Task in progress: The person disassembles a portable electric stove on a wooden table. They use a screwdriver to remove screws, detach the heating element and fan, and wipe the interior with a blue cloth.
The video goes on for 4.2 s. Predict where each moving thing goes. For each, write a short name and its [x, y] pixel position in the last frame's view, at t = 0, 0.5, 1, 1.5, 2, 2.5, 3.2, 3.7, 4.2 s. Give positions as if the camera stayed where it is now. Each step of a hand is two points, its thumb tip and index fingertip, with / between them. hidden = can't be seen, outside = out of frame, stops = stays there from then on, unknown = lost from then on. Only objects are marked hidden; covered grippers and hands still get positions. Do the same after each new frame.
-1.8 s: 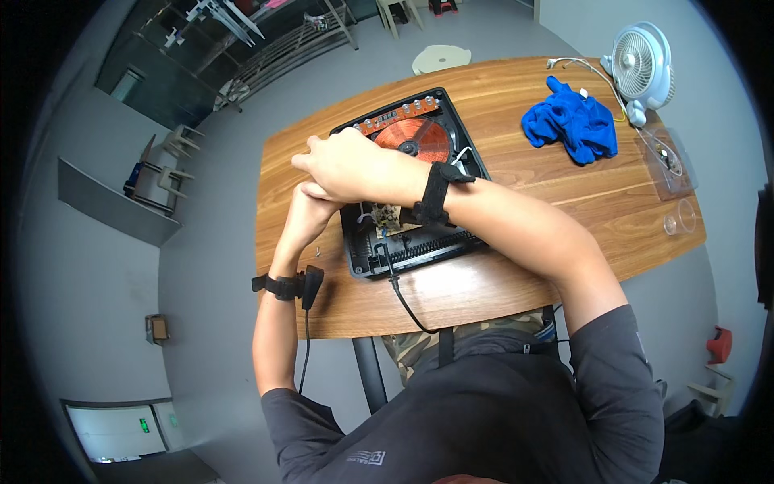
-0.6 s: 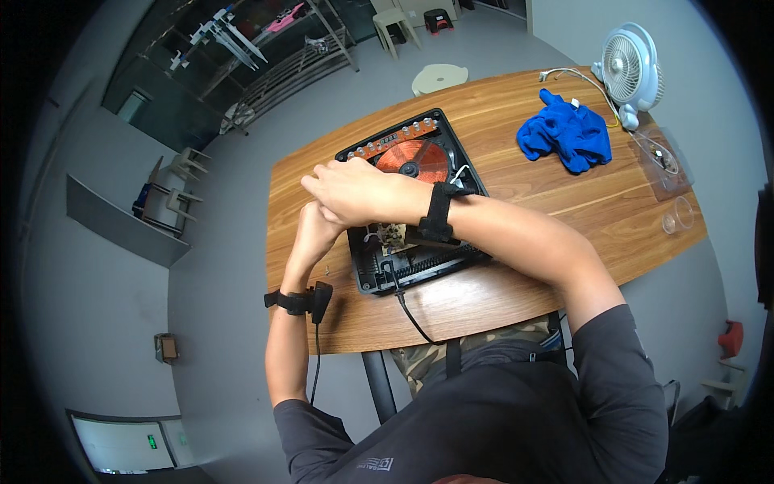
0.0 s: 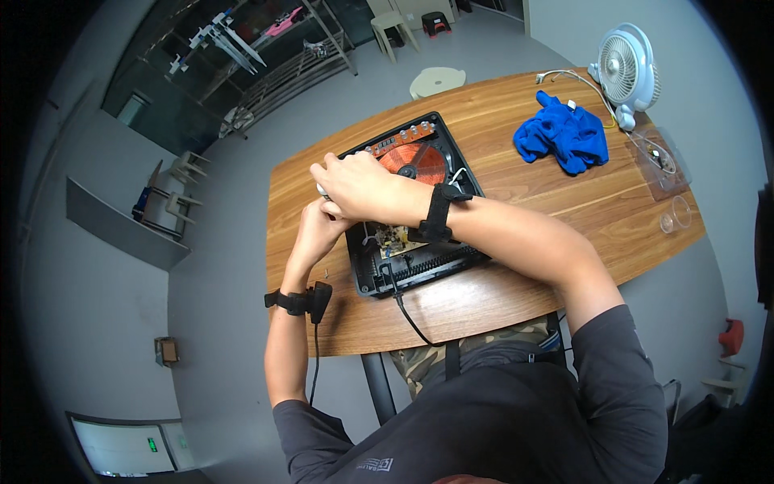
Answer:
red and white screwdriver: [324, 194] [324, 193] [327, 191] [319, 190] [326, 191] [326, 190] [320, 173] [316, 170] [323, 179]
left hand: [355, 214]/[345, 211] [355, 220]/[347, 213] [361, 216]/[349, 214] [353, 213]/[345, 206] [353, 212]/[343, 206] [355, 214]/[343, 210] [357, 229]/[355, 216] [356, 229]/[354, 217] [327, 250]/[326, 249]
right hand: [332, 202]/[332, 177] [334, 204]/[332, 178] [335, 198]/[329, 176] [335, 202]/[324, 178] [334, 203]/[325, 172] [338, 200]/[328, 172] [325, 183]/[325, 155] [314, 177]/[314, 149] [321, 189]/[322, 163]

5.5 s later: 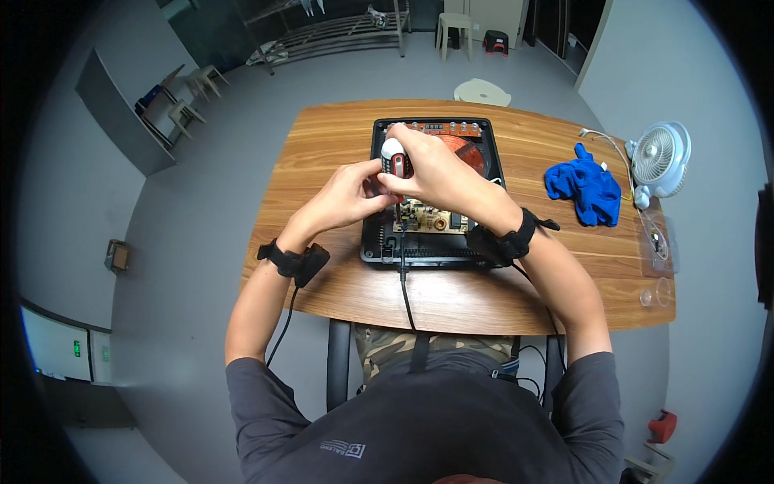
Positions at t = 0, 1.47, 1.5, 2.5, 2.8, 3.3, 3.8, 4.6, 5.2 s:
red and white screwdriver: [397, 167] [383, 182] [384, 183] hidden hidden hidden [360, 179] [369, 178] [364, 173]
left hand: [388, 198]/[389, 185] [392, 211]/[386, 191] [392, 211]/[386, 192] [394, 211]/[382, 202] [380, 211]/[376, 201] [377, 210]/[375, 195] [384, 206]/[381, 195] [380, 210]/[376, 200] [385, 208]/[379, 191]
right hand: [382, 179]/[391, 149] [369, 188]/[392, 169] [369, 189]/[391, 170] [356, 183]/[390, 174] [367, 186]/[375, 172] [362, 206]/[363, 188] [359, 190]/[367, 168] [364, 192]/[372, 162] [360, 192]/[364, 162]

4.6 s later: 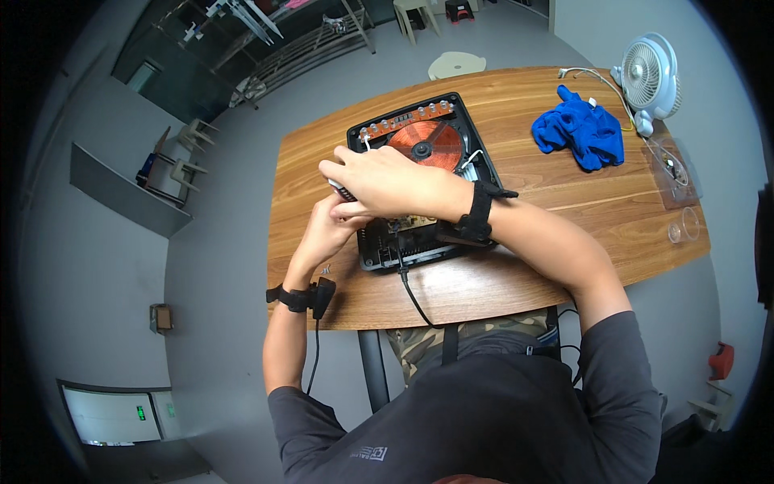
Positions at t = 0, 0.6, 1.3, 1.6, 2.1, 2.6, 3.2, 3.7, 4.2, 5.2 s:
red and white screwdriver: [343, 192] [338, 189] [346, 190] [346, 192] [346, 195] [345, 198] [351, 188] [360, 185] [364, 171] [525, 135]
left hand: [370, 216]/[364, 207] [374, 213]/[364, 198] [370, 214]/[365, 203] [377, 213]/[365, 196] [373, 227]/[365, 218] [378, 216]/[364, 204] [380, 234]/[377, 224] [385, 232]/[384, 220] [337, 207]/[334, 206] [325, 225]/[323, 222]
right hand: [342, 207]/[342, 176] [340, 208]/[334, 178] [348, 207]/[337, 178] [348, 202]/[348, 174] [352, 206]/[345, 184] [352, 207]/[346, 183] [356, 200]/[349, 174] [363, 198]/[351, 168] [367, 186]/[354, 149] [512, 113]/[523, 99]

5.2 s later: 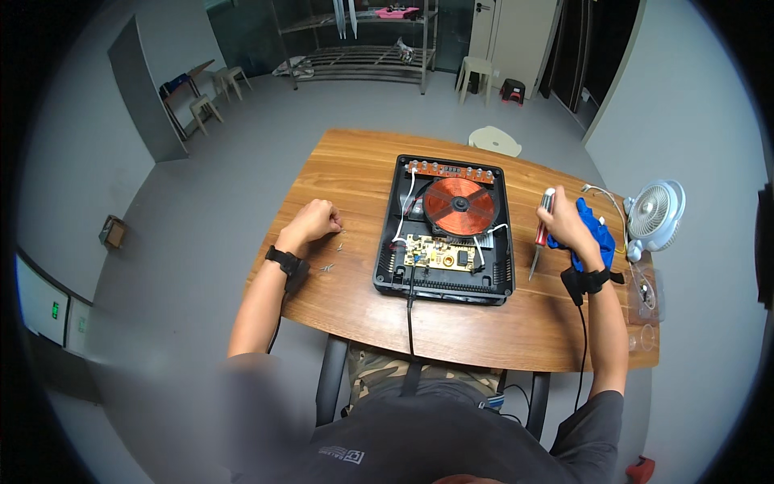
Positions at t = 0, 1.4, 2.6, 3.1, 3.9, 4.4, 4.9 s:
red and white screwdriver: [542, 227] [534, 249] stops
left hand: [337, 227]/[335, 224] [403, 250]/[403, 245] [404, 248]/[404, 243] [403, 246]/[402, 244] [393, 257]/[392, 250] [397, 243]/[396, 237] [397, 241]/[397, 237]
right hand: [540, 206]/[552, 198] [476, 240]/[473, 227] [430, 277]/[417, 254] [429, 278]/[419, 258] stops

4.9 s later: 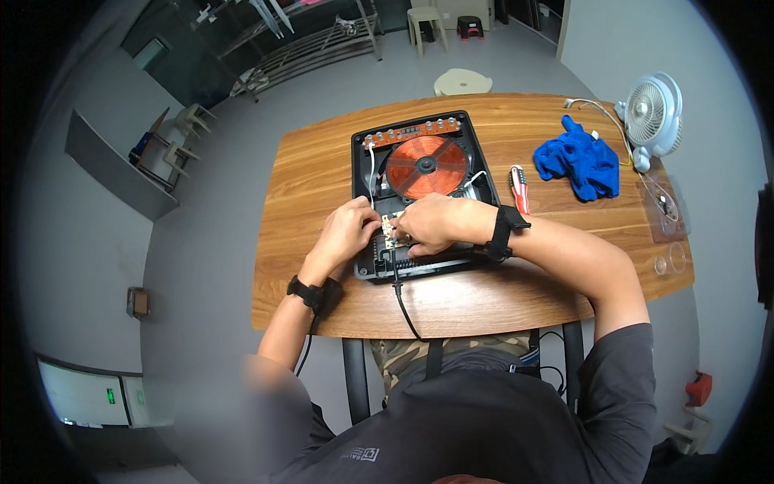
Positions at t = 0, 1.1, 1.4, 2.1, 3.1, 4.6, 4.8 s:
round copper heating coil: [427, 165] [427, 165] [427, 165] [427, 165] [427, 167] [329, 161] [298, 176]
yellow circuit board with heat sink and power cord: [397, 230] [397, 230] [397, 230] [411, 234] [434, 226] [326, 253] [296, 261]
left hand: [376, 224]/[375, 221] [378, 228]/[375, 224] [375, 233]/[375, 229] [383, 244]/[386, 232] [405, 247]/[405, 214] [309, 279]/[286, 252] [285, 286]/[263, 263]
right hand: [416, 254]/[410, 236] [418, 255]/[407, 238] [417, 253]/[405, 236] [421, 236]/[404, 223] [448, 144]/[453, 142] [363, 123]/[363, 134] [328, 139]/[328, 149]

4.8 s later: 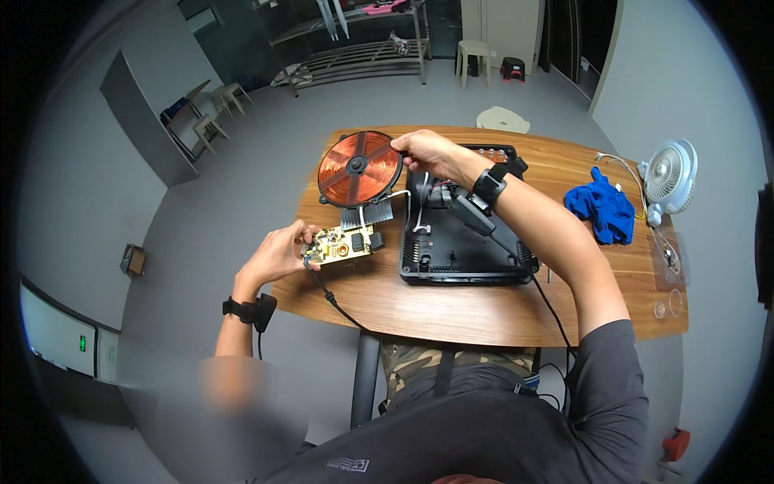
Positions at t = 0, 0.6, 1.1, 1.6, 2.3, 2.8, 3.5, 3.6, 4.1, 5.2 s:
round copper heating coil: [358, 167] [339, 217] [335, 229] [338, 230] [340, 232] [343, 230] [339, 221] stops
yellow circuit board with heat sink and power cord: [340, 246] [342, 276] [340, 285] [344, 283] [342, 285] [341, 280] [364, 276] stops
left hand: [319, 269]/[302, 241] [324, 292]/[310, 270] [326, 302]/[313, 281] [322, 300]/[322, 281] [313, 301]/[321, 285] [309, 280]/[313, 274] [438, 200]/[443, 188] [442, 199]/[447, 185] [464, 188]/[469, 176] [466, 205]/[469, 195]
right hand: [391, 141]/[390, 150] [364, 191]/[364, 198] [359, 206]/[358, 212] [363, 204]/[361, 213] [364, 214]/[375, 224] [361, 209]/[376, 212] [546, 195]/[561, 194] [546, 200]/[562, 198] [536, 216]/[552, 217] [534, 213]/[545, 218]

